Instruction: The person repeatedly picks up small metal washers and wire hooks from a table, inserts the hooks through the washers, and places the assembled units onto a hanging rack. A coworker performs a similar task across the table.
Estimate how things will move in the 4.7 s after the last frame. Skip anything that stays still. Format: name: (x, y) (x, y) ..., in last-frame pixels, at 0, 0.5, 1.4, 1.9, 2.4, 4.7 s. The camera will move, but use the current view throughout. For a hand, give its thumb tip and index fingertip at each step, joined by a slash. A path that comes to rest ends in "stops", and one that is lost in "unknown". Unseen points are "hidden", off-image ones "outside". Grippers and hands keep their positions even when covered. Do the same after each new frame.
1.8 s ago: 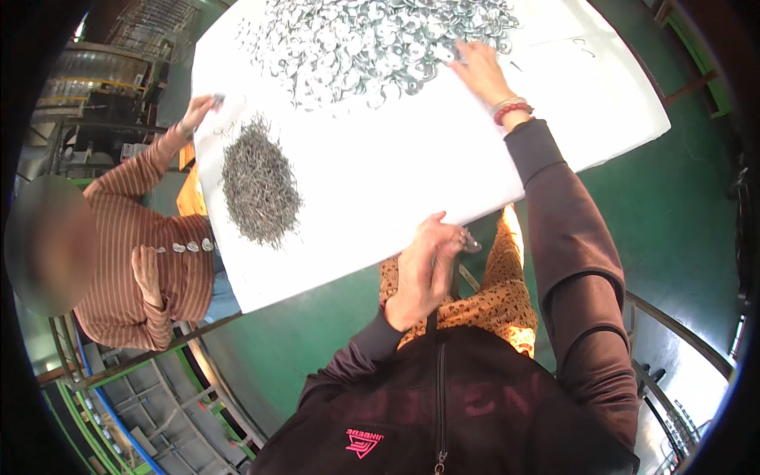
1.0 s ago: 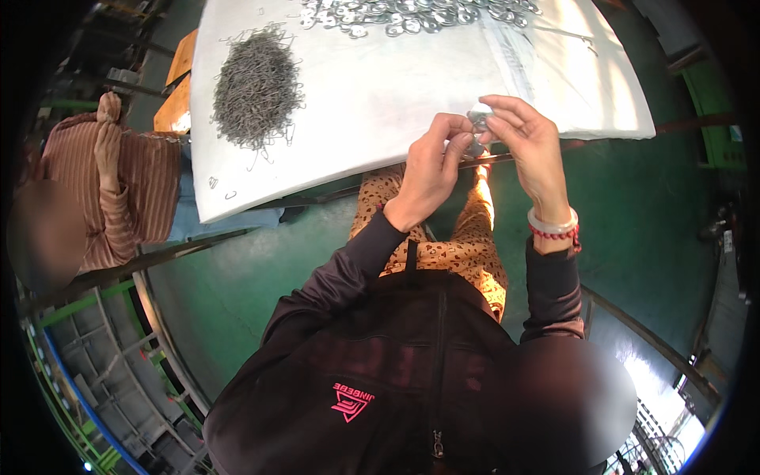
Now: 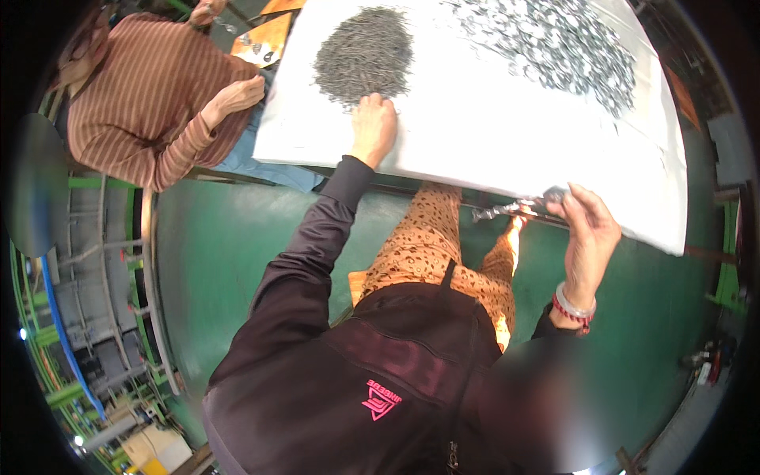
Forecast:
chain of metal washers and wire hooks: (520, 207) (531, 211) (605, 280) outside outside hidden
left hand: (391, 114)/(388, 113) (507, 137)/(508, 134) (638, 235)/(647, 235) (578, 247)/(575, 246) (540, 195)/(546, 194) (536, 180)/(535, 173)
right hand: (568, 199)/(569, 185) (569, 205)/(569, 187) (630, 258)/(639, 248) unknown

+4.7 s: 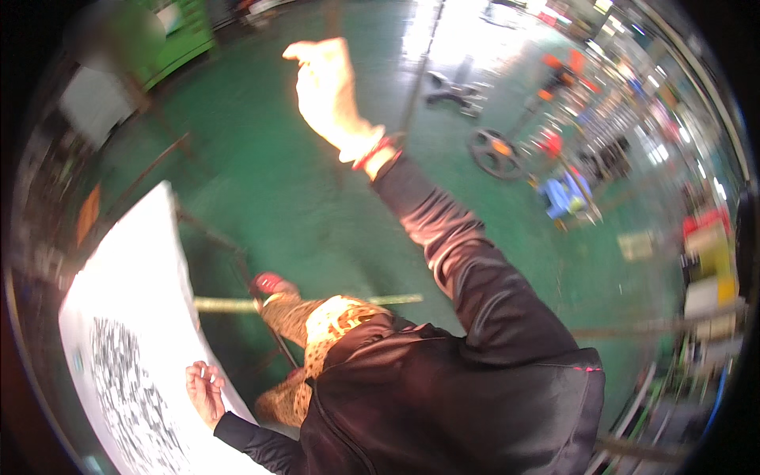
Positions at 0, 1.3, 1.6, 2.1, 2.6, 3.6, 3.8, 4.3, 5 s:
chain of metal washers and wire hooks: hidden hidden hidden hidden hidden hidden hidden (198, 372) (231, 395)
left hand: (205, 371)/(203, 369) (265, 467)/(266, 469) outside (257, 463)/(259, 464) (187, 417)/(178, 427) (200, 403)/(182, 396) (224, 468)/(221, 467) (246, 459)/(244, 460) (225, 400)/(228, 399)
right hand: (304, 74)/(299, 68) (181, 356)/(166, 350) (180, 352)/(166, 346) (178, 349)/(166, 345) (153, 339)/(140, 324) (195, 357)/(177, 366) (184, 351)/(179, 348) (198, 372)/(195, 367) (229, 390)/(223, 388)

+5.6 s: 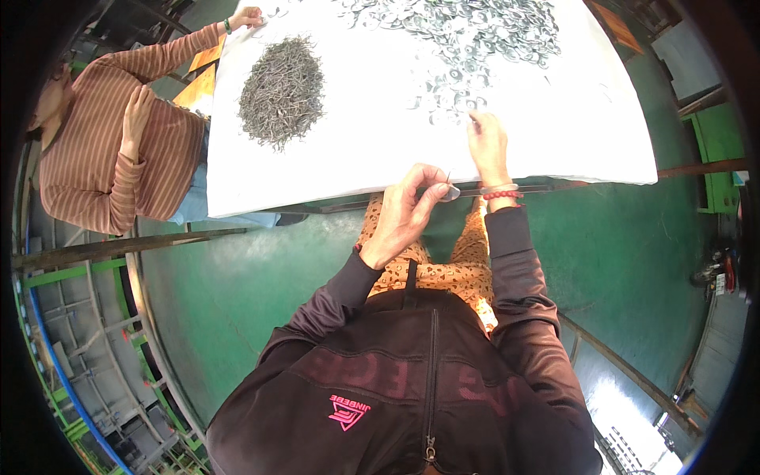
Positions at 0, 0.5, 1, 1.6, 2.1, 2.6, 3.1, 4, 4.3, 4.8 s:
chain of metal washers and wire hooks: (450, 191) (458, 169) (466, 175) (481, 187) (472, 190) (470, 189) (462, 196) (464, 189) (471, 193) (457, 194)
left hand: (444, 186)/(443, 184) (447, 177)/(447, 170) (383, 168)/(373, 163) (326, 153)/(325, 152) (465, 186)/(463, 180) (456, 191)/(460, 187) (454, 194)/(457, 189) (342, 152)/(340, 144) (315, 144)/(315, 143) (447, 178)/(451, 176)
right hand: (472, 125)/(473, 111) (472, 166)/(471, 149) (482, 173)/(477, 155) (494, 192)/(492, 173) (483, 192)/(484, 182) (501, 159)/(495, 154) (477, 144)/(481, 137) (480, 190)/(483, 179) (485, 195)/(487, 185) (472, 197)/(474, 184)

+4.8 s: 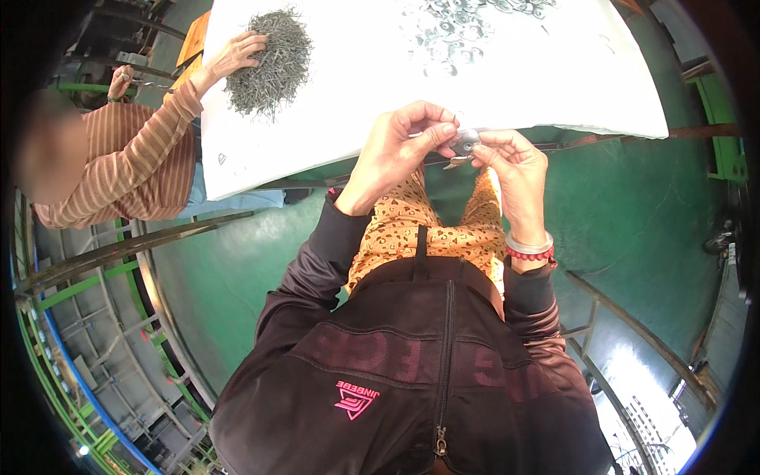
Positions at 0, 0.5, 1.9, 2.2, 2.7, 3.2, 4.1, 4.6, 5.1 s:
chain of metal washers and wire hooks: (462, 146) (457, 147) (462, 128) (458, 141) (458, 135) (460, 139) (445, 139) (457, 123) (441, 138)
left hand: (449, 127)/(453, 126) (457, 135)/(459, 131) (452, 143)/(439, 124) (301, 119)/(300, 113) (341, 105)/(344, 101) (451, 123)/(452, 121) (437, 145)/(436, 133) (450, 130)/(442, 116) (321, 113)/(307, 119)
right hand: (479, 149)/(480, 136) (471, 148)/(471, 137) (480, 126)/(481, 110) (488, 137)/(486, 119) (484, 137)/(484, 119) (475, 134)/(476, 117) (441, 78)/(437, 68) (470, 111)/(471, 95) (467, 122)/(466, 109)

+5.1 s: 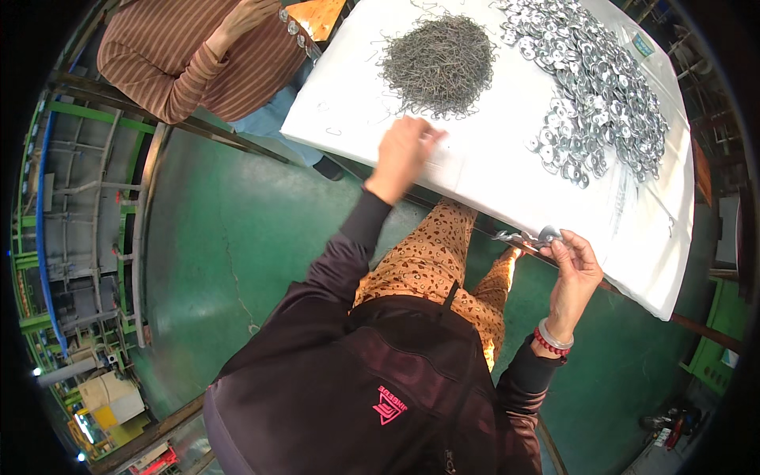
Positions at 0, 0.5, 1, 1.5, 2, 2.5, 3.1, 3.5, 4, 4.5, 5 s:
chain of metal washers and wire hooks: (530, 239) (529, 244) (532, 250) (543, 246) (546, 250) (534, 239) (553, 235) (527, 237) (539, 251) stops
left hand: (444, 141)/(427, 136) (440, 130)/(439, 124) (541, 240)/(539, 233) (537, 244)/(538, 237) (535, 243)/(537, 234) (529, 236)/(534, 229) (543, 239)/(548, 224) (474, 172)/(473, 156) (380, 104)/(379, 105) (494, 169)/(497, 165) (544, 245)/(545, 239)
right hand: (556, 242)/(562, 231) (556, 248)/(559, 237) (548, 249)/(554, 235) (545, 249)/(553, 237) (560, 248)/(565, 234) (566, 180)/(576, 173) (566, 237)/(571, 225) (561, 245)/(567, 236) (565, 258)/(571, 248) (556, 255)/(562, 246) (551, 255)/(557, 246)

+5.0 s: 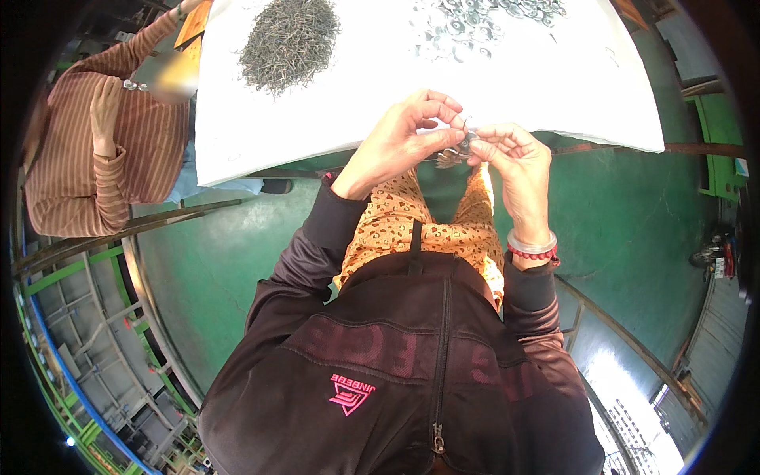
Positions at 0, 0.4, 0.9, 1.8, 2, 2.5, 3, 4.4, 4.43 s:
chain of metal washers and wire hooks: (458, 148) (466, 141) (467, 147) (436, 142) (432, 142) (447, 145) (453, 147) (474, 122) (474, 123)
left hand: (458, 138)/(457, 131) (455, 141)/(456, 134) (458, 140)/(463, 135) (369, 118)/(357, 99) (263, 110)/(263, 105) (311, 89)/(313, 85) (457, 138)/(453, 131) (463, 125)/(461, 115) (466, 124)/(464, 113)
right hand: (476, 143)/(477, 130) (494, 122)/(487, 116) (478, 62)/(486, 55) (479, 125)/(479, 111) (480, 131)/(480, 117) (472, 135)/(470, 122) (470, 141)/(470, 128) (491, 112)/(497, 94) (495, 113)/(502, 96)

